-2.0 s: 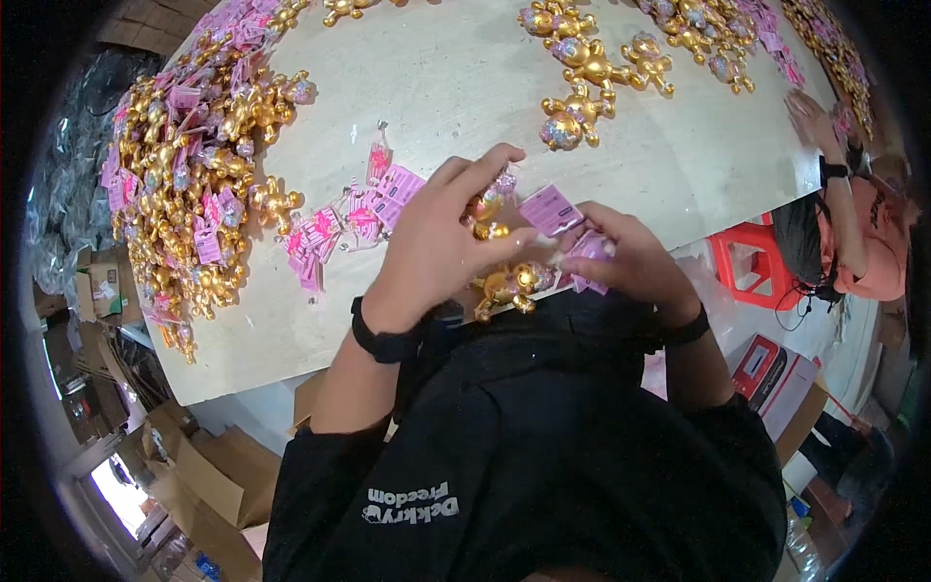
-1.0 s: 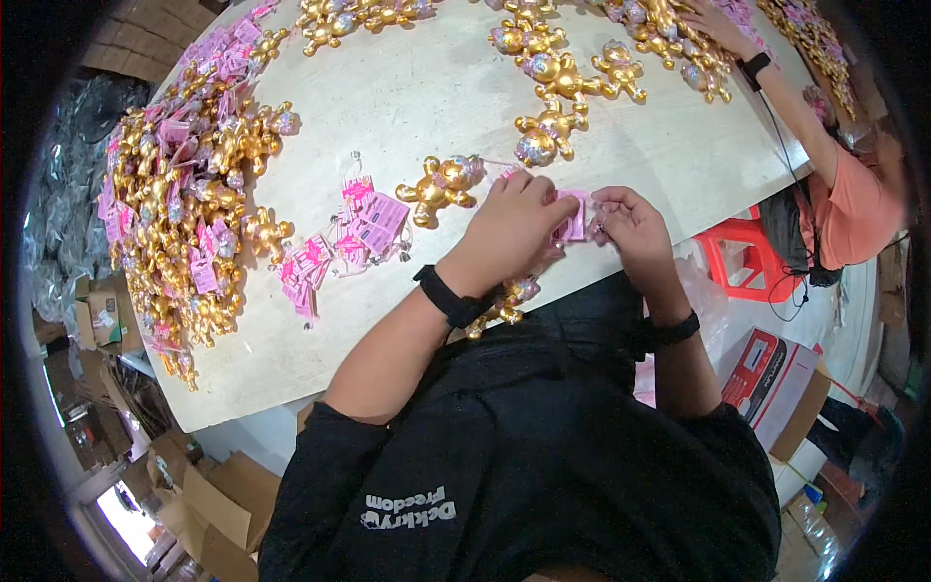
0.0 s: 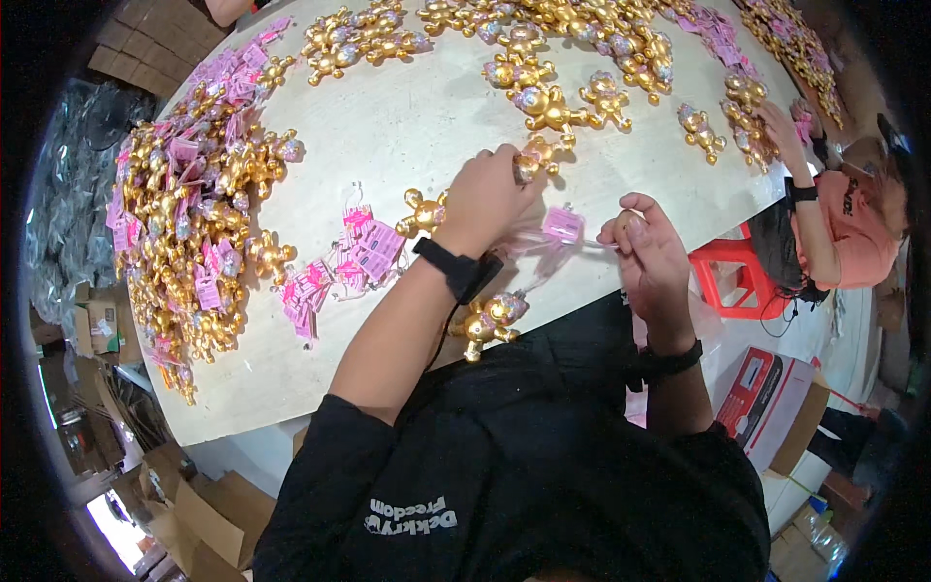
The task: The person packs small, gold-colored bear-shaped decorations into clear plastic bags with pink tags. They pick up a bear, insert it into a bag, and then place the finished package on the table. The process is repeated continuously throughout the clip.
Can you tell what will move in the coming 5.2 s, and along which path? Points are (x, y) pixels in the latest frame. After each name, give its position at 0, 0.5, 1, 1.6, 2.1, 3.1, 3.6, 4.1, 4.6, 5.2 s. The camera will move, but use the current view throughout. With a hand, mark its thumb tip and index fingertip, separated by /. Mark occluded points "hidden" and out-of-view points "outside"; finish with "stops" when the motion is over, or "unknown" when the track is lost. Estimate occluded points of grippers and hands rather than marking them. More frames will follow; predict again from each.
gold bear ornament: (538, 156) (506, 242) (502, 305) (494, 339) (486, 400) (496, 432) stops
bunch of pink tags with strings: (553, 231) (558, 235) (531, 248) (534, 275) (549, 329) (553, 344) stops
left hand: (532, 187)/(517, 154) (478, 217)/(500, 214) (527, 310)/(538, 263) (518, 327)/(538, 311) (490, 420)/(507, 400) (494, 450)/(500, 407) (496, 452)/(503, 410) stops
right hand: (628, 222)/(617, 203) (597, 216)/(578, 218) (539, 238)/(534, 262) (529, 282)/(526, 312) (518, 406)/(527, 393) (539, 423)/(529, 413) (536, 428)/(533, 420) (535, 431)/(538, 420) (532, 435)/(530, 423) (530, 436)/(539, 424)

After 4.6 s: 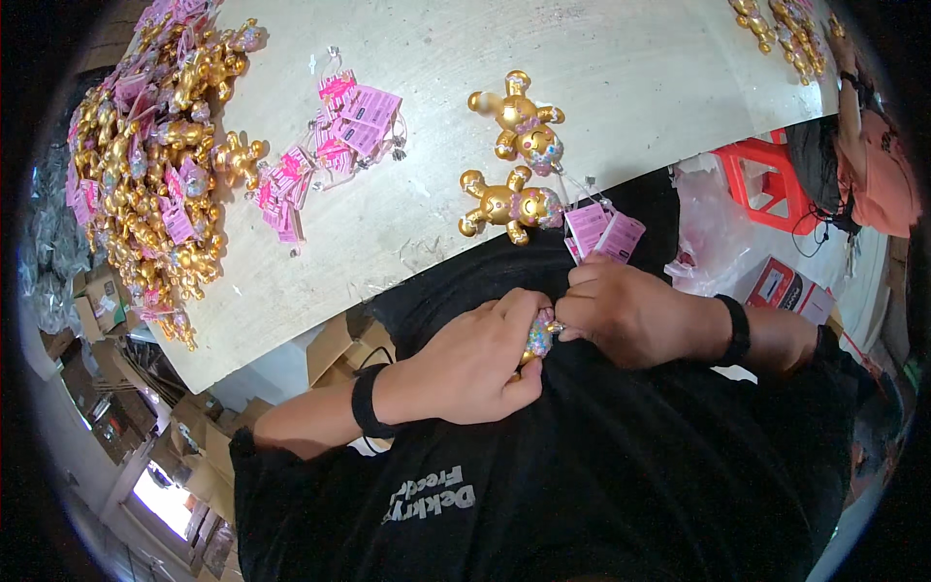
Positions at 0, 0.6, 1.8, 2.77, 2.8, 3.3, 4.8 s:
gold bear ornament: (535, 342) (534, 346) (473, 237) (418, 124) stops
gold bear ornament: outside outside outside outside outside outside (451, 113)
bunch of pink tags with strings: (604, 233) (605, 231) (578, 204) (559, 132) (561, 129) (550, 132) (550, 106)
left hand: (532, 364)/(538, 312) (535, 370)/(540, 310) (505, 260)/(480, 172) (544, 19)/outside (554, 5)/outside outside (435, 150)/(447, 84)
right hand: (572, 340)/(570, 326) (572, 344)/(582, 329) (562, 222)/(556, 159) (629, 112)/(630, 111) (628, 113)/(631, 112) (629, 101)/(621, 99) (561, 63)/(540, 47)

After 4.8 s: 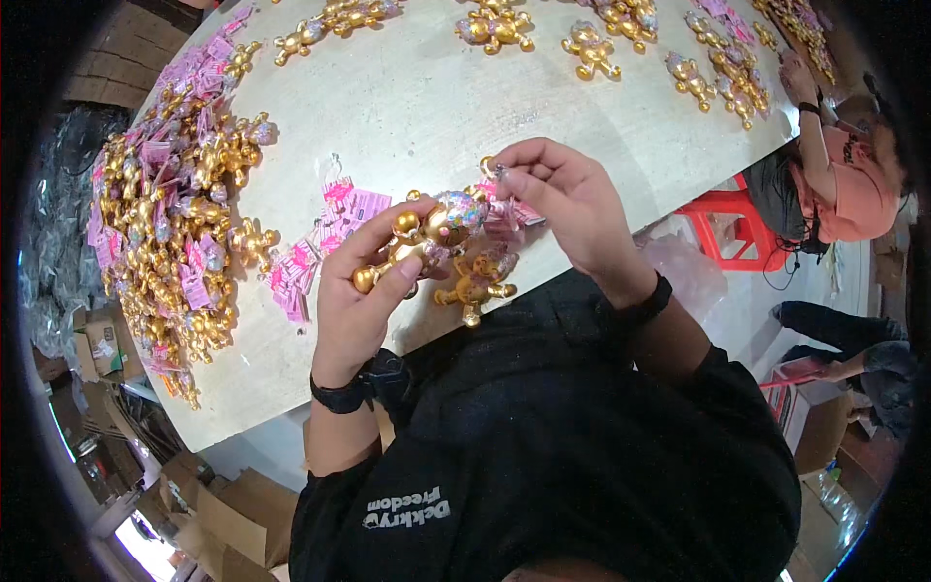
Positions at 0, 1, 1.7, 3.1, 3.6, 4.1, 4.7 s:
gold bear ornament: (479, 282) (479, 282) (479, 282) (479, 282) (489, 281) (448, 290) (448, 290)
gold bear ornament: (423, 237) (429, 268) (435, 295) (432, 342) (433, 339) stops
bunch of pink tags with strings: (505, 211) (492, 202) (490, 220) (518, 247) (535, 222) (538, 207) (535, 207)
left hand: (416, 257)/(424, 203) (439, 295)/(440, 242) (452, 315)/(454, 267) (435, 357)/(441, 319) (435, 353)/(441, 316) (437, 353)/(444, 314) (442, 352)/(449, 314)
right hand: (508, 178)/(493, 165) (509, 246)/(503, 230) (509, 284)/(511, 258) (543, 320)/(527, 299) (531, 290)/(521, 271) (547, 273)/(536, 262) (538, 270)/(534, 264)

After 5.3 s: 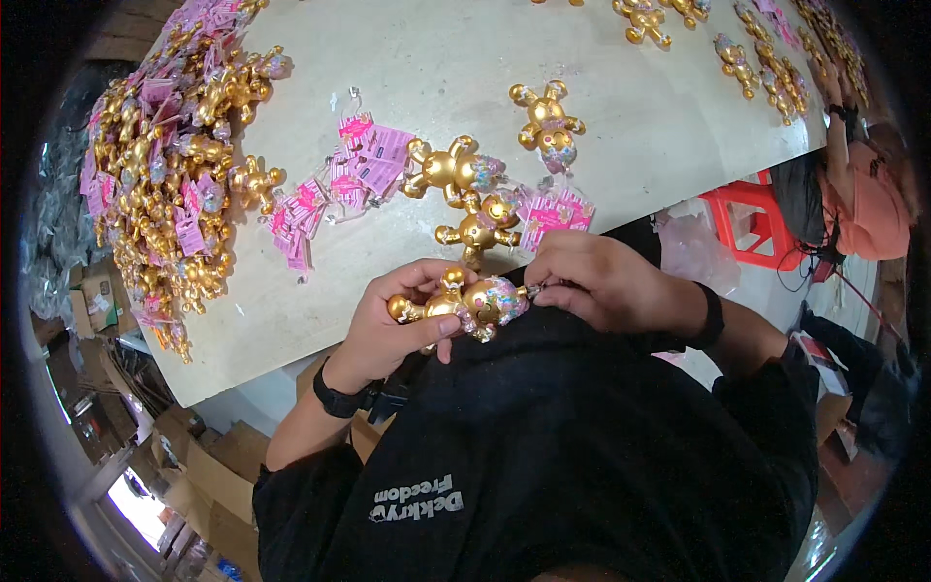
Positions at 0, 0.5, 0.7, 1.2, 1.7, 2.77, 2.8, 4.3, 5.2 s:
gold bear ornament: (463, 306) (478, 340) (481, 340) (486, 340) (489, 344) (399, 165) (395, 144) (475, 114) (475, 114)
gold bear ornament: outside outside outside outside outside outside outside outside (443, 69)
bunch of pink tags with strings: (556, 215) (550, 261) (553, 260) (559, 257) (560, 259) (517, 178) (515, 182) (537, 144) (527, 150)
left hand: (456, 320)/(468, 273) (474, 366)/(492, 337) (480, 366)/(497, 339) (482, 369)/(500, 342) (486, 373)/(504, 344) (418, 203)/(405, 149) (409, 169)/(395, 117) outside (406, 34)/(422, 8)
right hand: (542, 299)/(536, 283) (551, 357)/(557, 338) (553, 342)/(558, 326) (556, 346)/(565, 328) (556, 353)/(565, 334) (536, 197)/(534, 172) (535, 182)/(535, 162) (613, 117)/(589, 104) (600, 150)/(575, 130)

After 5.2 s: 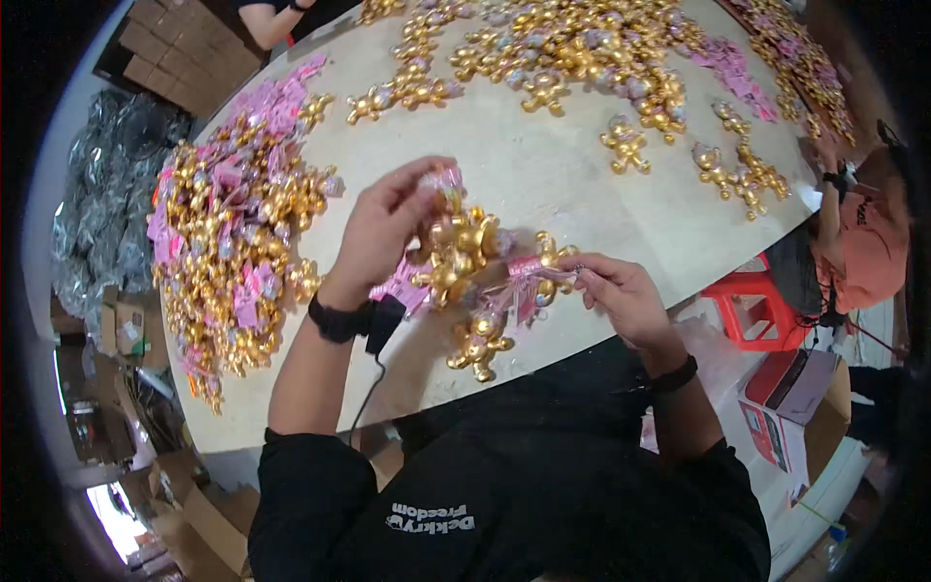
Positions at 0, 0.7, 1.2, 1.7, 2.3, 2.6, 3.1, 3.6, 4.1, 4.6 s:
gold bear ornament: (460, 221) (463, 384) (479, 404) (491, 407) (490, 407) (492, 410) (496, 415) (501, 415) (500, 419) (507, 428)
bunch of pink tags with strings: (524, 282) (489, 312) (503, 319) (516, 329) (517, 334) (519, 335) (515, 343) (527, 351) (527, 357) (527, 378)
left hand: (434, 191)/(446, 165) (481, 412)/(491, 360) (499, 430)/(509, 384) (509, 432)/(521, 392) (507, 433)/(517, 394) (511, 438)/(521, 397) (517, 442)/(529, 403) (517, 437)/(530, 399) (518, 446)/(531, 408) (520, 450)/(530, 415)
right hand: (580, 279)/(562, 264) (508, 370)/(498, 360) (512, 386)/(519, 378) (523, 396)/(533, 386) (531, 395)/(530, 384) (534, 398)/(534, 389) (537, 403)/(547, 396) (535, 405)/(545, 396) (546, 413)/(546, 403) (542, 420)/(544, 414)

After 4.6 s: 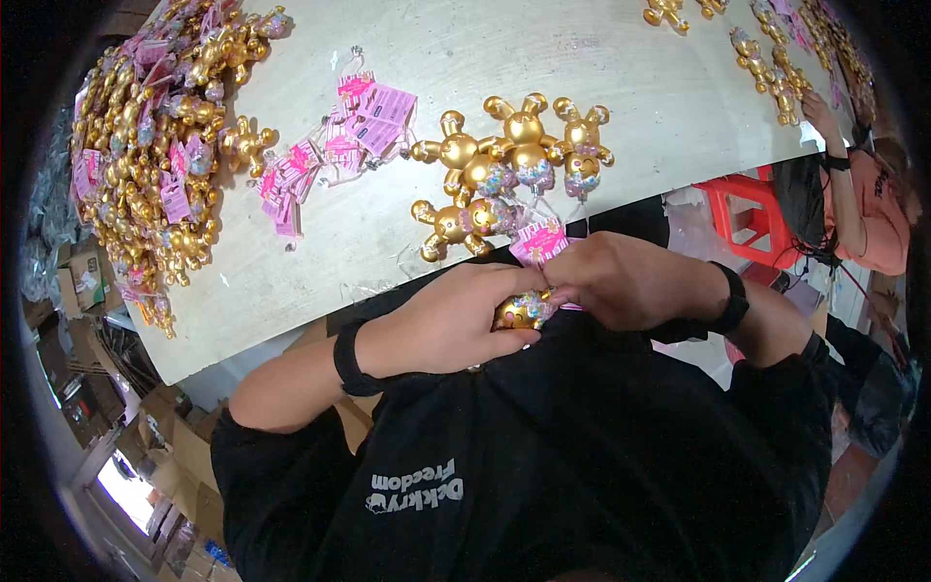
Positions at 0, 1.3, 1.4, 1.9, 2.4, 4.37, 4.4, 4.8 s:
gold bear ornament: (519, 313) (445, 40) (442, 38) (425, 31) (425, 31) (560, 21) (557, 22) (518, 19)
gold bear ornament: hidden outside outside outside outside outside outside (462, 123)
bunch of pink tags with strings: (540, 243) (539, 103) (540, 106) (556, 107) (553, 98) (624, 49) (622, 53) (587, 77)
left hand: (529, 340)/(540, 293) (439, 53)/(430, 15) (481, 61)/(482, 13) (531, 121)/(551, 77) (514, 102)/(539, 61) outside outside (454, 170)/(463, 128)
right hand: (560, 301)/(562, 293) (575, 104)/(574, 89) (572, 116)/(573, 90) (544, 167)/(561, 140) (588, 130)/(584, 129) (636, 66)/(627, 41) (625, 72)/(613, 47) (581, 126)/(573, 102)

